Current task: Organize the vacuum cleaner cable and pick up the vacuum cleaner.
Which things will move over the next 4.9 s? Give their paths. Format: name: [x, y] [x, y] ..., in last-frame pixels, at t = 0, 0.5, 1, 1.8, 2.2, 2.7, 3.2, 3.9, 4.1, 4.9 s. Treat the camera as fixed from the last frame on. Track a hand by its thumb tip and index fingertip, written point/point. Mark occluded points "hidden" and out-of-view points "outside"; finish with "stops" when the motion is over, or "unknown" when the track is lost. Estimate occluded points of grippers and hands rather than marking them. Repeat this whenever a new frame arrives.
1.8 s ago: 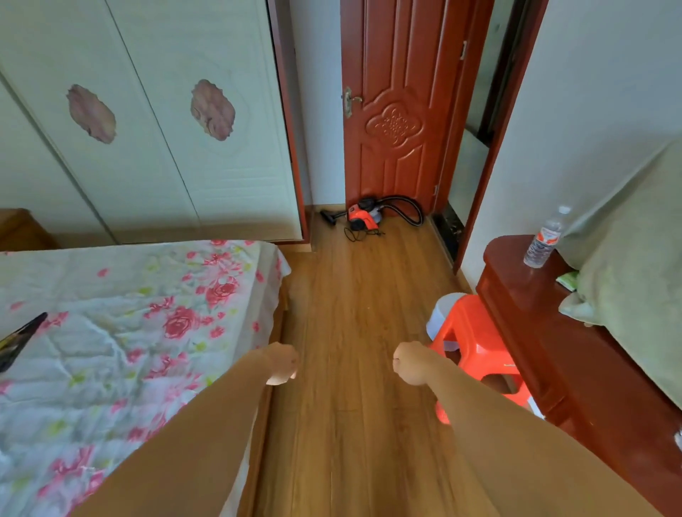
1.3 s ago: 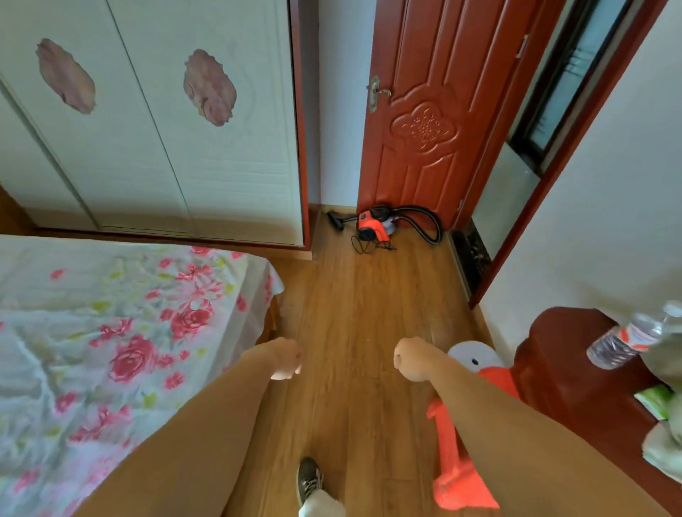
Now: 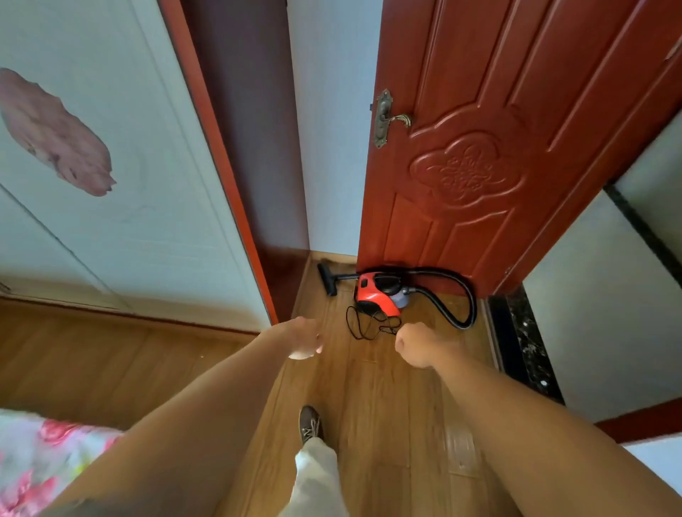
black power cord with plug: [368, 325] [368, 325] [368, 325] [374, 324] [375, 312] [369, 303] [371, 299] [370, 300] [368, 302] [402, 286]

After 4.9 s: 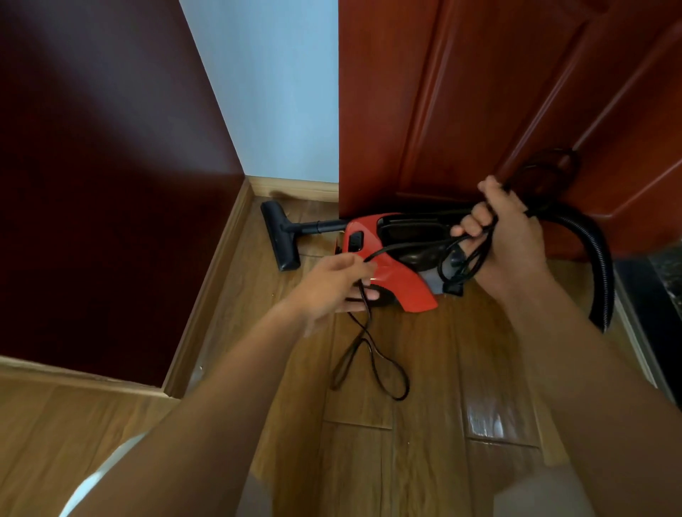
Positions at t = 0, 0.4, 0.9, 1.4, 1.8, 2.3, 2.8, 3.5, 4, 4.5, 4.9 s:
black power cord with plug: [464, 250] [402, 275] [403, 274] [476, 242] [445, 269] [416, 268] [445, 245] [443, 243] [440, 240] [412, 272] [368, 285]
left hand: [379, 267]/[375, 278] [335, 233]/[360, 233] [360, 222]/[361, 222] [366, 243]/[373, 283] [374, 278]/[380, 271] [406, 272]/[414, 281] [409, 272]/[415, 274] [384, 240]/[402, 280] [411, 262]/[406, 276] [356, 240]/[376, 264] [358, 229]/[376, 265]
right hand: [484, 180]/[478, 190] [381, 235]/[387, 260] [378, 245]/[384, 253] [481, 182]/[478, 204] [457, 193]/[457, 231] [380, 241]/[378, 250] [404, 228]/[403, 262] [419, 211]/[434, 239] [411, 208]/[421, 225] [375, 280]/[390, 276] [355, 299]/[358, 298]

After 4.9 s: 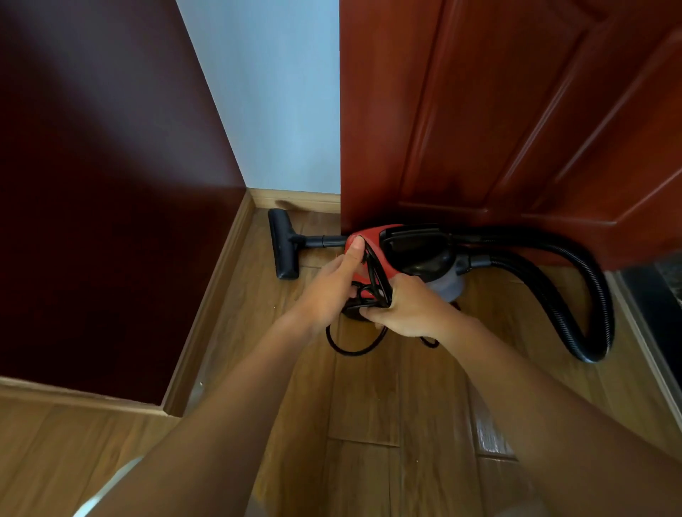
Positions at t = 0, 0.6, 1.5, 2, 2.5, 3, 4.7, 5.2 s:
red and black vacuum cleaner: [405, 262] [405, 262] [405, 262] [405, 262] [405, 262] [373, 336] [376, 282] [355, 309]
black power cord with plug: [373, 296] [376, 309] [382, 318] [360, 290] [391, 288] [412, 303] [397, 304] [407, 297]
black vacuum wand with nozzle and hose: [330, 241] [330, 241] [330, 241] [330, 241] [330, 241] [330, 241] hidden [313, 258]
left hand: [362, 239]/[381, 276] [401, 331]/[395, 290] [385, 339]/[368, 337] [348, 302]/[343, 308] [362, 317]/[372, 302] [379, 315]/[391, 301] [374, 320]/[367, 311] [382, 307]/[379, 291]
right hand: [360, 311]/[363, 310] [381, 320]/[390, 316] [392, 318]/[400, 320] [371, 285]/[376, 250] [423, 260]/[427, 264] [394, 322]/[407, 329] unknown

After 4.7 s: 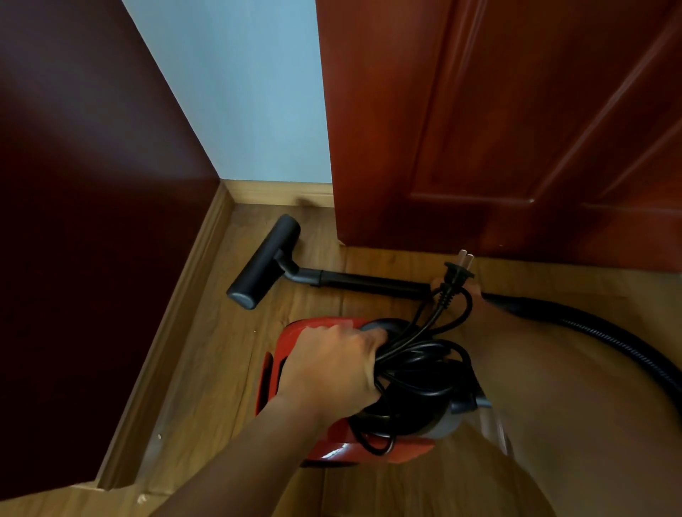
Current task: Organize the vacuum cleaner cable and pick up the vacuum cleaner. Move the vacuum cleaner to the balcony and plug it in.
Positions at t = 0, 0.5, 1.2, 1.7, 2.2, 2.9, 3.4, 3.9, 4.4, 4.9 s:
red and black vacuum cleaner: [378, 394] [349, 434] [347, 448] [361, 469] outside hidden hidden hidden hidden hidden
black power cord with plug: [413, 350] [428, 341] [391, 383] [388, 368] [411, 400] hidden hidden hidden hidden hidden
black vacuum wand with nozzle and hose: hidden [261, 325] [244, 355] [235, 370] [287, 373] hidden hidden hidden hidden hidden
left hand: [379, 374]/[369, 361] [390, 356]/[386, 330] [386, 359]/[389, 314] [384, 373]/[369, 335] [387, 401]/[401, 349] unknown

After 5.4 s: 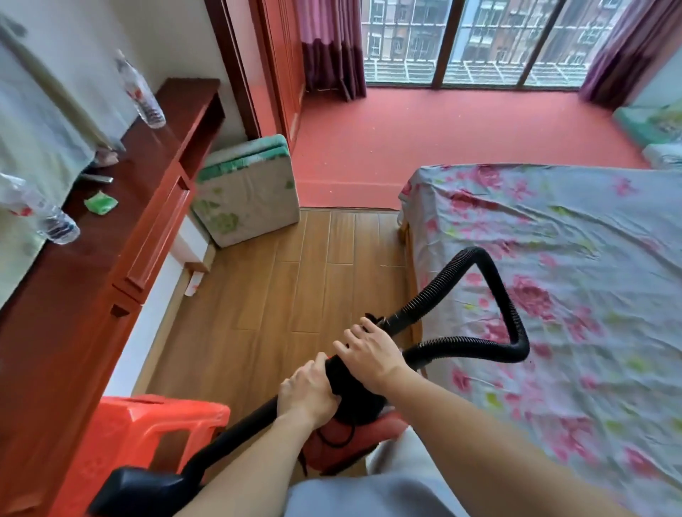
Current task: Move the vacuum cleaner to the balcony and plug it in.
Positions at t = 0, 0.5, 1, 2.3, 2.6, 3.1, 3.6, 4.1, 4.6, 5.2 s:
red and black vacuum cleaner: [354, 418] [378, 263] [364, 184] [394, 75] [398, 82] [392, 132] [381, 166] [380, 172] stops
black power cord with plug: [345, 394] [372, 238] [358, 160] [393, 53] [398, 63] [395, 116] [385, 154] [384, 160] [388, 157] [388, 156]
black vacuum wand with nozzle and hose: [250, 425] [298, 258] [302, 172] [354, 61] [361, 66] [363, 118] [356, 154] [359, 159] [360, 160] [366, 160]
left hand: [336, 385]/[331, 370] [365, 238]/[361, 224] [353, 159]/[350, 148] [388, 56]/[387, 49] [392, 66]/[393, 59] [387, 120]/[389, 115] [377, 154]/[381, 149] [376, 158]/[380, 153] [375, 158]/[379, 155] [377, 159]/[381, 160]
right hand: [353, 359]/[349, 346] [383, 219]/[377, 209] [370, 147]/[367, 142] [407, 46]/[403, 43] [410, 60]/[408, 57] [406, 117]/[403, 113] [395, 157]/[392, 151] [389, 163]/[386, 157] [384, 156]/[389, 160] [381, 155]/[385, 156]

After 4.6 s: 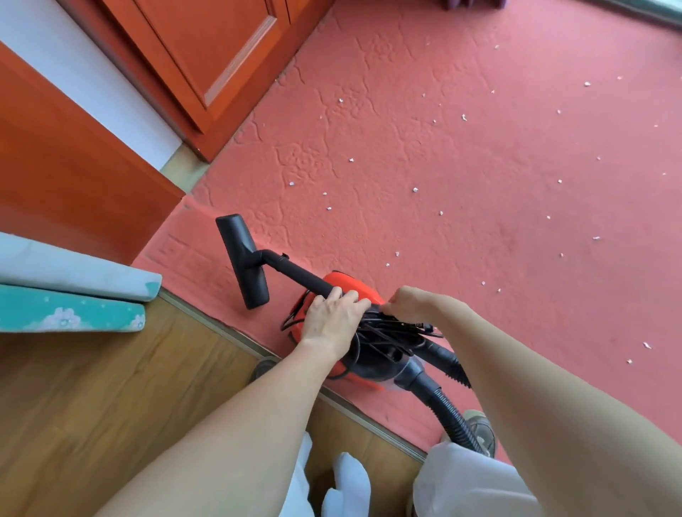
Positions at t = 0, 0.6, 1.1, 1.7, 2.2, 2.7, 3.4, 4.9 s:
black power cord with plug: [384, 330] [391, 320] [388, 318] [350, 250] [255, 173] hidden hidden hidden
black vacuum wand with nozzle and hose: [309, 279] [348, 261] [346, 254] [348, 235] [348, 235] [348, 235] [348, 235] hidden
left hand: [340, 315]/[361, 308] [347, 319]/[362, 322] [350, 302]/[362, 308] [347, 265]/[334, 259] [272, 247]/[237, 197] unknown
right hand: [380, 308]/[394, 318] [388, 281]/[403, 278] [403, 275]/[399, 278] [398, 247]/[402, 241] [267, 51]/[289, 75] unknown

